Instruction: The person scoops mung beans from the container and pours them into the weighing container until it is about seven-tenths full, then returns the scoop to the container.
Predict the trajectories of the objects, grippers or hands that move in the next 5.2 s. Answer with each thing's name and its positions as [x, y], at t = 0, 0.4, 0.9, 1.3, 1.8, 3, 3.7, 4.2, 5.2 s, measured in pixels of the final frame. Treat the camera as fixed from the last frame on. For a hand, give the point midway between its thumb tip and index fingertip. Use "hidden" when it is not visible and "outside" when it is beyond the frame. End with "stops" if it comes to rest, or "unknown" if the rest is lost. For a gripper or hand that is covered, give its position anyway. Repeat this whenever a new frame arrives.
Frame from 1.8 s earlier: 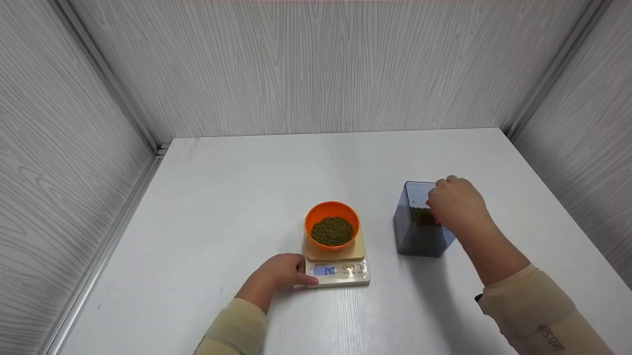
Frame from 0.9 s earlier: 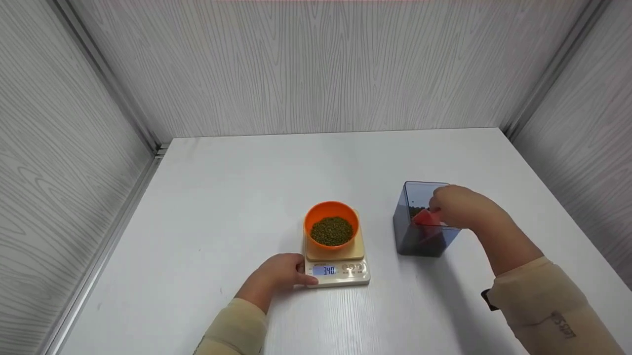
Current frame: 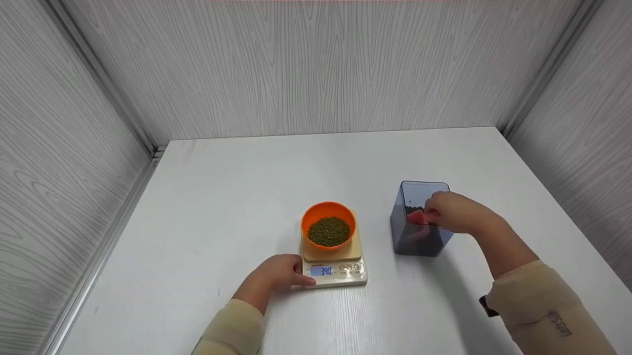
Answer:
red plastic scoop: [418, 218] [423, 211] [431, 209] [437, 206] [440, 202] [372, 208] [364, 210] [356, 209] [352, 212]
right hand: [425, 214] [435, 204] [444, 203] [452, 203] [454, 204] [390, 204] [380, 205] [371, 204] [366, 207]

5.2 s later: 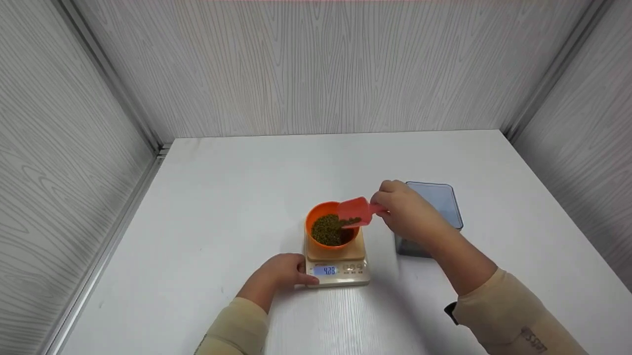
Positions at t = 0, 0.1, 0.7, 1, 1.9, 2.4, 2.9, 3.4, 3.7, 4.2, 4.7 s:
red plastic scoop: [357, 212] [357, 212] [384, 192] [427, 181] [427, 213] [425, 218] [423, 219] [422, 218] [423, 217] [427, 215] [432, 211]
right hand: [370, 207] [370, 206] [403, 187] [445, 177] [438, 203] [432, 210] [427, 215] [427, 215] [429, 212] [439, 208] [444, 205]

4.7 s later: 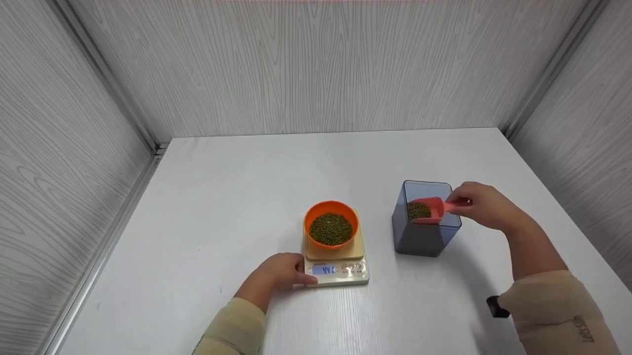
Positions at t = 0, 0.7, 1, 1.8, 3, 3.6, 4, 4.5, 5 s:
red plastic scoop: [431, 210] [439, 206] [442, 203] [422, 197] [370, 208] [364, 207] [358, 207] [350, 213] [353, 218]
right hand: [443, 203] [455, 204] [458, 203] [439, 196] [385, 202] [378, 201] [371, 202] [364, 208] [367, 210]

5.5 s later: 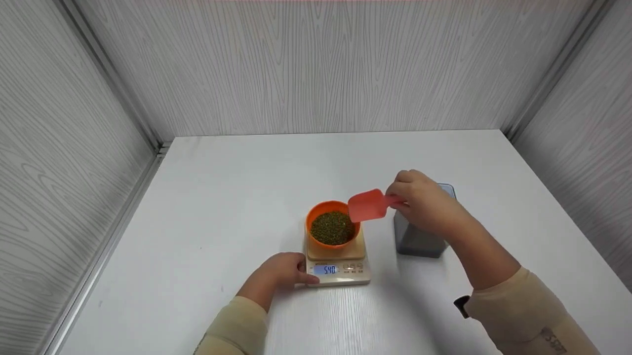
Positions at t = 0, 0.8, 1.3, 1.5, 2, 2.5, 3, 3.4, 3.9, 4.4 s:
red plastic scoop: [369, 205] [433, 201] [432, 210] [432, 213] [432, 220] [427, 220] [420, 218] [419, 218] [419, 215] [424, 212]
right hand: [387, 199] [447, 189] [431, 205] [429, 209] [434, 210] [432, 212] [425, 214] [424, 215] [426, 209] [435, 205]

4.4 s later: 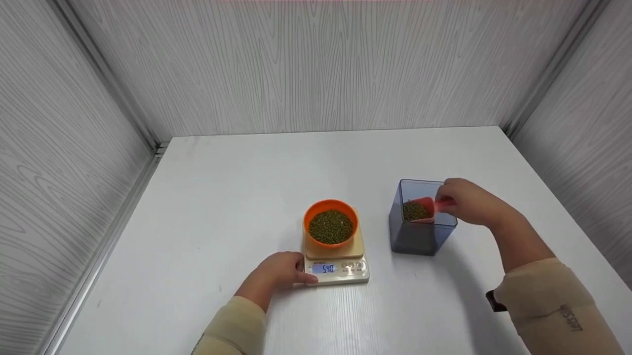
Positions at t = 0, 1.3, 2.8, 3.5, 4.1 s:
red plastic scoop: [423, 210] [436, 206] [373, 207] [370, 212] [367, 207]
right hand: [434, 203] [451, 205] [390, 205] [385, 207] [383, 203]

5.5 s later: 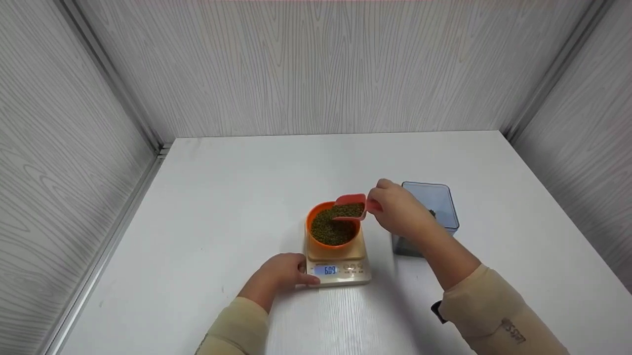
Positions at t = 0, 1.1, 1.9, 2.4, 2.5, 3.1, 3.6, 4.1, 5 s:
red plastic scoop: [353, 207] [349, 208] [360, 202] [372, 193] [382, 190] [431, 189] [425, 213] [418, 219] [415, 220]
right hand: [365, 203] [363, 203] [374, 194] [391, 191] [401, 187] [451, 183] [436, 201] [424, 209] [419, 214]

